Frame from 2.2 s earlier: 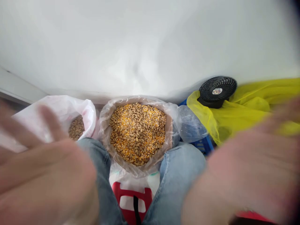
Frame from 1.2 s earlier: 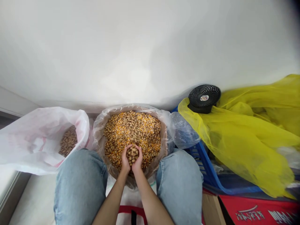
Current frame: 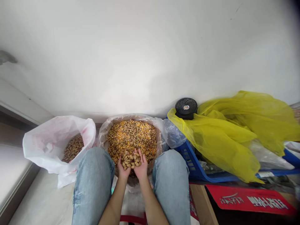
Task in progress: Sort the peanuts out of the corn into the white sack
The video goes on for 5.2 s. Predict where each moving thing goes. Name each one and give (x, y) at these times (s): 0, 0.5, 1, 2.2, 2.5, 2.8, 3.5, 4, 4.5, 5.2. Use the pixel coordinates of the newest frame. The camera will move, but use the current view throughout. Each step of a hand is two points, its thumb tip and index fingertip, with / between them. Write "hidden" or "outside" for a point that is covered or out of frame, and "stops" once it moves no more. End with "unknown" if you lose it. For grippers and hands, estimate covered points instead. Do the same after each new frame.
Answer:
handful of peanuts: (131, 160) (131, 160) (132, 160) (130, 162) (130, 162) (129, 161) (134, 162) (132, 162) (128, 154) hidden
left hand: (122, 156)/(123, 153) (123, 156)/(123, 152) (124, 156)/(125, 153) (125, 157)/(125, 154) (125, 157)/(125, 154) (124, 157)/(125, 154) (131, 156)/(133, 153) (125, 156)/(127, 152) (122, 148)/(124, 147) (59, 155)/(63, 145)

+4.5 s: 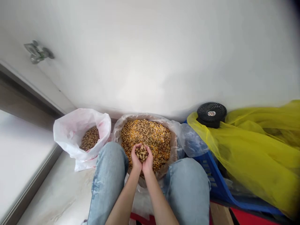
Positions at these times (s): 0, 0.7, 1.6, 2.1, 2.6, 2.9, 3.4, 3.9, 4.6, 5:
handful of peanuts: hidden hidden (145, 133) (144, 128) (145, 132) (144, 133) (144, 151) (143, 156) stops
left hand: (136, 147)/(138, 146) (80, 143)/(83, 134) (137, 129)/(135, 126) (141, 124)/(143, 123) (143, 125)/(145, 125) (140, 127)/(142, 126) (137, 144)/(139, 140) (134, 148)/(135, 142) (136, 151)/(135, 143) (134, 148)/(135, 143)
right hand: (147, 148)/(145, 146) (101, 121)/(98, 120) (158, 136)/(157, 134) (149, 126)/(148, 124) (149, 129)/(148, 127) (150, 129)/(147, 127) (155, 149)/(153, 145) (156, 155)/(155, 151) stops

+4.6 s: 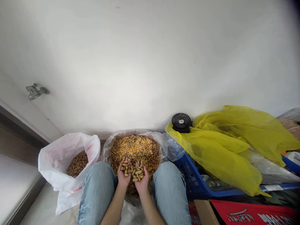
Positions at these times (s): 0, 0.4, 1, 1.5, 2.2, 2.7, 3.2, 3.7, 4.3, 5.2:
right hand: (144, 167)/(142, 164) (144, 167)/(143, 163) (144, 166)/(143, 162) (143, 166)/(142, 161) (140, 165)/(138, 161) (135, 165)/(132, 161) (137, 166)/(134, 162) (137, 166)/(134, 164) (137, 166)/(134, 162) (136, 166)/(132, 163)

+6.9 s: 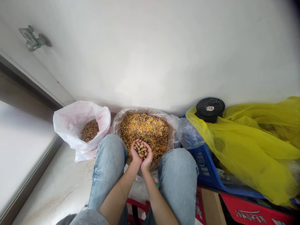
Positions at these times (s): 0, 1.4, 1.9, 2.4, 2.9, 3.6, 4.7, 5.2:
handful of peanuts: (141, 149) (142, 149) (143, 148) (133, 135) hidden hidden hidden hidden
left hand: (136, 143)/(136, 141) (136, 142)/(138, 140) (136, 141)/(138, 135) (125, 131)/(125, 126) (78, 128)/(83, 120) (142, 132)/(141, 131) (141, 135)/(143, 135) (140, 138)/(143, 137)
right hand: (149, 149)/(144, 144) (152, 148)/(147, 143) (154, 148)/(151, 142) (140, 131)/(136, 127) (105, 110)/(97, 110) (160, 136)/(159, 134) (147, 139)/(147, 135) (148, 140)/(145, 137)

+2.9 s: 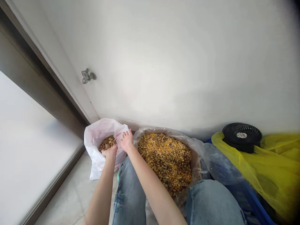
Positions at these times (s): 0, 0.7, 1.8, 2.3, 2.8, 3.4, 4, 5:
handful of peanuts: hidden hidden (163, 165) (163, 168) (165, 178) (163, 179) (165, 178) (166, 178)
left hand: (103, 143)/(108, 136) (164, 154)/(162, 153) (161, 158)/(163, 157) (160, 160)/(163, 159) (158, 168)/(160, 166) (157, 170)/(159, 167) (157, 167)/(159, 160) (157, 167)/(159, 160)
right hand: (130, 129)/(123, 128) (183, 161)/(181, 158) (168, 162)/(167, 158) (170, 165)/(165, 160) (176, 178)/(172, 172) (175, 178)/(171, 172) (179, 178)/(176, 172) (179, 177)/(176, 172)

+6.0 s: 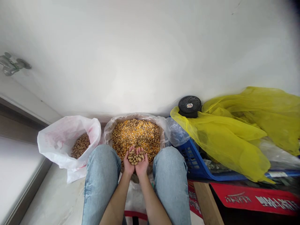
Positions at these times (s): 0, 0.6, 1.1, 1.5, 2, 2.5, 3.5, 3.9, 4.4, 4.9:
handful of peanuts: (136, 157) (136, 157) (135, 157) (136, 153) (96, 136) hidden hidden hidden hidden hidden
left hand: (129, 152)/(131, 146) (130, 151)/(132, 148) (128, 151)/(129, 147) (127, 147)/(130, 142) (86, 137)/(88, 131) (74, 149)/(76, 142) (127, 160)/(126, 157) (127, 161)/(128, 158) (124, 161)/(124, 161) (125, 162)/(126, 160)
right hand: (146, 153)/(143, 150) (146, 153)/(143, 149) (144, 152)/(143, 148) (146, 149)/(144, 145) (102, 128)/(100, 127) (81, 132)/(78, 133) (136, 166)/(137, 155) (135, 163)/(135, 161) unknown

